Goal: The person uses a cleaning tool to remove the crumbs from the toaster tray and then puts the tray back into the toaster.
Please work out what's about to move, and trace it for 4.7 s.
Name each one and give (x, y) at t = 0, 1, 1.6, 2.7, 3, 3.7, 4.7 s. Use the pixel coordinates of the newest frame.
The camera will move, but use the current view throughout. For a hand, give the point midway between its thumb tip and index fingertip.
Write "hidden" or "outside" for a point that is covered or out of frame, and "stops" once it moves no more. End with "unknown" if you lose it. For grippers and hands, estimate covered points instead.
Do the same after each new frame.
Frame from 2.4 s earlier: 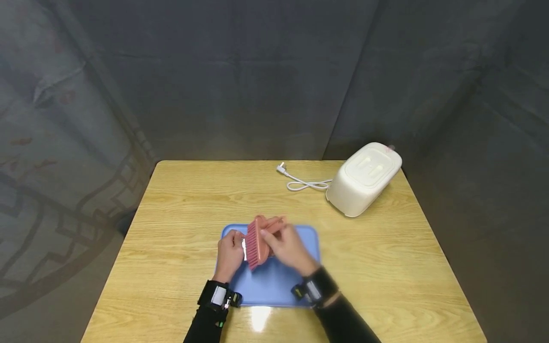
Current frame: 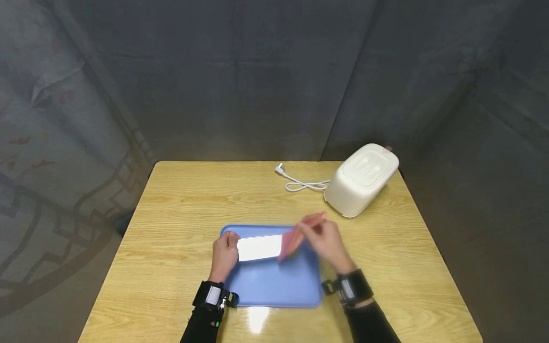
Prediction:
pink cleaning brush: (294, 239) (293, 240) (293, 239) (267, 239) (257, 241) (261, 242) (278, 242)
white toaster crumb tray: (261, 248) (261, 246) (261, 245) (252, 248) (247, 249) (247, 250) (255, 249)
right hand: (302, 224) (302, 230) (306, 229) (268, 235) (258, 234) (262, 233) (284, 235)

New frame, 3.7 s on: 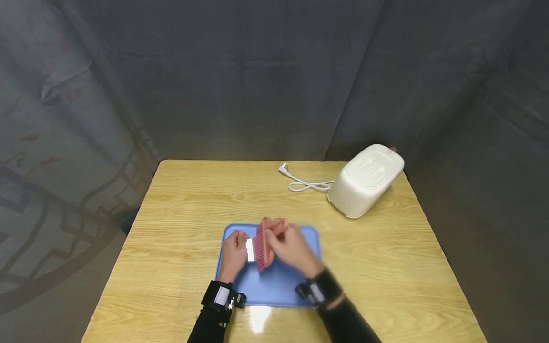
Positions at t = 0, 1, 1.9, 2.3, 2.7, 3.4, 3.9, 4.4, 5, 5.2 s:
pink cleaning brush: (264, 242) (281, 241) (297, 239) (301, 239) (301, 239) (296, 240) stops
white toaster crumb tray: (250, 250) (258, 249) (265, 247) stops
right hand: (265, 233) (287, 235) (304, 228) (308, 227) stops

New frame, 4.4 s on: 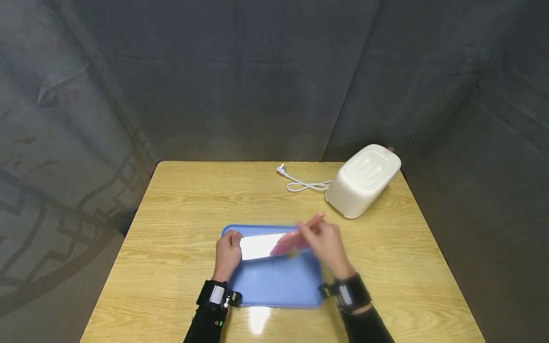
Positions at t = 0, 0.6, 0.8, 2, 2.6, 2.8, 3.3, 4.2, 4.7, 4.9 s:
pink cleaning brush: (293, 240) (294, 240) (294, 240) (267, 239) (258, 241) (260, 242) (269, 242) (289, 241) (296, 240) (298, 240)
white toaster crumb tray: (262, 246) (263, 246) (263, 246) (253, 250) (248, 250) (249, 251) (252, 251) (263, 251) stops
right hand: (304, 230) (305, 230) (306, 230) (269, 236) (260, 231) (263, 230) (272, 230) (297, 232) (304, 229) (305, 228)

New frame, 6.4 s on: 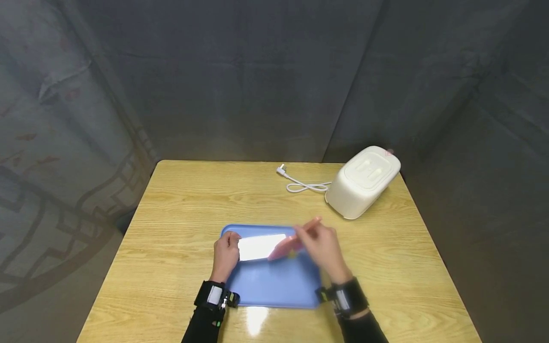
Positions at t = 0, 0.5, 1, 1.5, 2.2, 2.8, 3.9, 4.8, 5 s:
pink cleaning brush: (291, 242) (292, 241) (293, 239) (282, 236) (260, 242) (265, 242) (285, 241) (297, 239) (300, 239)
white toaster crumb tray: (262, 247) (261, 247) (263, 246) (260, 249) (249, 248) (250, 252) (261, 250) (264, 249) (265, 249)
left hand: (238, 239) (239, 239) (240, 239) (245, 239) (250, 240) (248, 239) (246, 239) stops
right hand: (299, 233) (302, 233) (304, 227) (288, 229) (263, 229) (269, 229) (291, 230) (304, 225) (307, 225)

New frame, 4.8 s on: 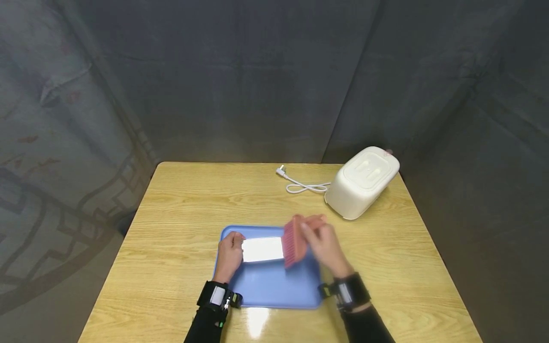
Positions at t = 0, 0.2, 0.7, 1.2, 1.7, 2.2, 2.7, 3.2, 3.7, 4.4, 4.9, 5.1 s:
pink cleaning brush: (296, 239) (299, 239) (302, 239) (296, 241) (293, 240) (294, 240) (296, 240) (297, 240) (296, 238) (268, 236) (261, 241) (262, 242)
white toaster crumb tray: (264, 250) (265, 250) (265, 249) (265, 249) (265, 248) (264, 248) (264, 247) (264, 246) (266, 249) (255, 250) stops
right hand: (304, 225) (306, 225) (308, 222) (304, 228) (304, 229) (305, 230) (308, 230) (309, 230) (309, 224) (272, 227) (265, 229) (267, 230)

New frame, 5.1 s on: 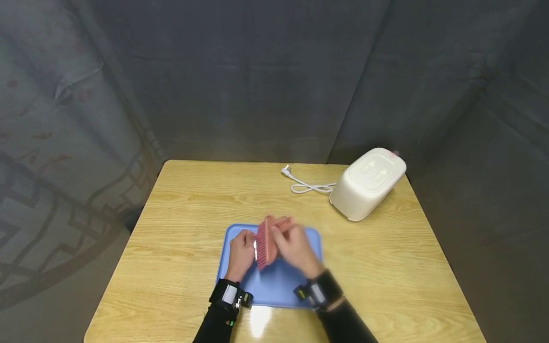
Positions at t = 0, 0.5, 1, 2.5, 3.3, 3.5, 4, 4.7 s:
pink cleaning brush: (267, 241) (274, 242) (283, 242) (305, 240) (303, 243) (301, 244) (295, 243) (296, 244)
white toaster crumb tray: (256, 251) (257, 250) (262, 249) (269, 248) stops
right hand: (271, 229) (279, 228) (290, 231) (316, 224) (313, 231) (310, 233) (306, 236) (305, 237)

